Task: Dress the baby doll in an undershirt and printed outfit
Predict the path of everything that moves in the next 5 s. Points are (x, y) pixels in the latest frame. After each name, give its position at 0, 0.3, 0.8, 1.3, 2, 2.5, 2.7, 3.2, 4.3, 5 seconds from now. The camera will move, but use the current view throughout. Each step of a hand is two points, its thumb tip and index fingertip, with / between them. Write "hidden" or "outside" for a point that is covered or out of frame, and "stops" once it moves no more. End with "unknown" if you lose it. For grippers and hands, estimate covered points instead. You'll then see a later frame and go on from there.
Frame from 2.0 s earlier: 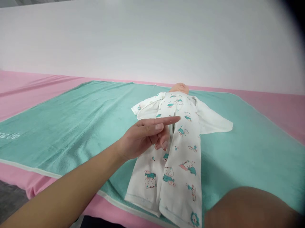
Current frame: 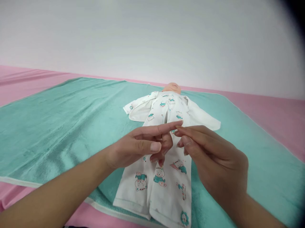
left hand: (162, 147)/(183, 124) (164, 148)/(184, 125) (165, 153)/(186, 128) (170, 167)/(187, 129) (173, 166)/(186, 126) (175, 170)/(185, 125) (176, 172)/(186, 126) (177, 169)/(187, 125) (179, 172)/(186, 125) (178, 167)/(183, 124)
right hand: (188, 140)/(177, 133) (189, 136)/(179, 132) (188, 136)/(182, 133) (190, 135)/(187, 137) (190, 135)/(188, 137) (189, 134)/(187, 134) (190, 134)/(187, 136) (190, 135)/(188, 136) (190, 135)/(185, 136) (191, 134)/(185, 138)

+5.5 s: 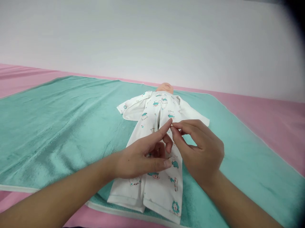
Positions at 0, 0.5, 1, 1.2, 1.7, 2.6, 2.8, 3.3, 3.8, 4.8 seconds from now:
left hand: (170, 162)/(172, 120) (168, 160)/(171, 121) (160, 134)/(166, 130) (160, 133)/(164, 130) (160, 134)/(165, 135) (147, 133)/(149, 138) (144, 129)/(150, 133) (152, 129)/(159, 126) (151, 129)/(159, 128) (149, 126)/(160, 128)
right hand: (178, 130)/(173, 129) (176, 131)/(171, 132) (175, 127)/(170, 133) (171, 129)/(172, 140) (167, 132)/(165, 140) (160, 145)/(152, 130) (157, 153)/(148, 128) (156, 145)/(149, 126) (156, 147)/(148, 131) (157, 146)/(148, 127)

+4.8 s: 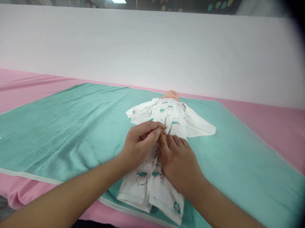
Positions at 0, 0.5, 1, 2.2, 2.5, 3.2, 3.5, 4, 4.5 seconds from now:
baby doll in printed pants: (167, 118) (167, 118) (167, 118) (174, 118) (172, 119) (173, 123) stops
white printed baby shirt: (171, 111) (171, 111) (171, 111) (175, 107) (173, 109) (173, 112) (173, 112) (182, 112) (174, 113)
right hand: (163, 150)/(156, 131) (163, 150)/(157, 132) (163, 149)/(155, 130) (182, 136)/(178, 129) (187, 136)/(185, 139) (211, 122)/(209, 123) (208, 125)/(211, 132) (207, 120)/(203, 121) (198, 116)/(191, 121)

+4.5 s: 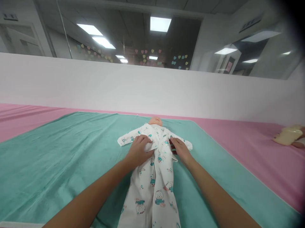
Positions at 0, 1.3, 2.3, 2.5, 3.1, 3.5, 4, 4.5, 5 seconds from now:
right hand: (173, 137)/(170, 142) (156, 123)/(159, 127) (155, 123)/(156, 125) (155, 123)/(157, 125) (156, 123)/(157, 125) (156, 125)/(157, 126) (155, 126)/(156, 126) (156, 125)/(155, 124) (156, 124)/(155, 123)

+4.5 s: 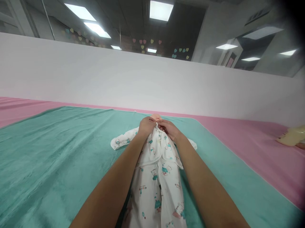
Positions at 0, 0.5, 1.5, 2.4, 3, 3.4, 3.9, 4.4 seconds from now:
left hand: (155, 125)/(155, 122) (155, 125)/(155, 121) (154, 124)/(154, 120) (154, 125)/(155, 125) (161, 132)/(159, 133) (160, 133)/(158, 135) stops
right hand: (158, 124)/(157, 123) (158, 123)/(157, 122) (157, 127)/(155, 122) (157, 123)/(160, 126) (165, 135)/(162, 136) (166, 135)/(163, 132) stops

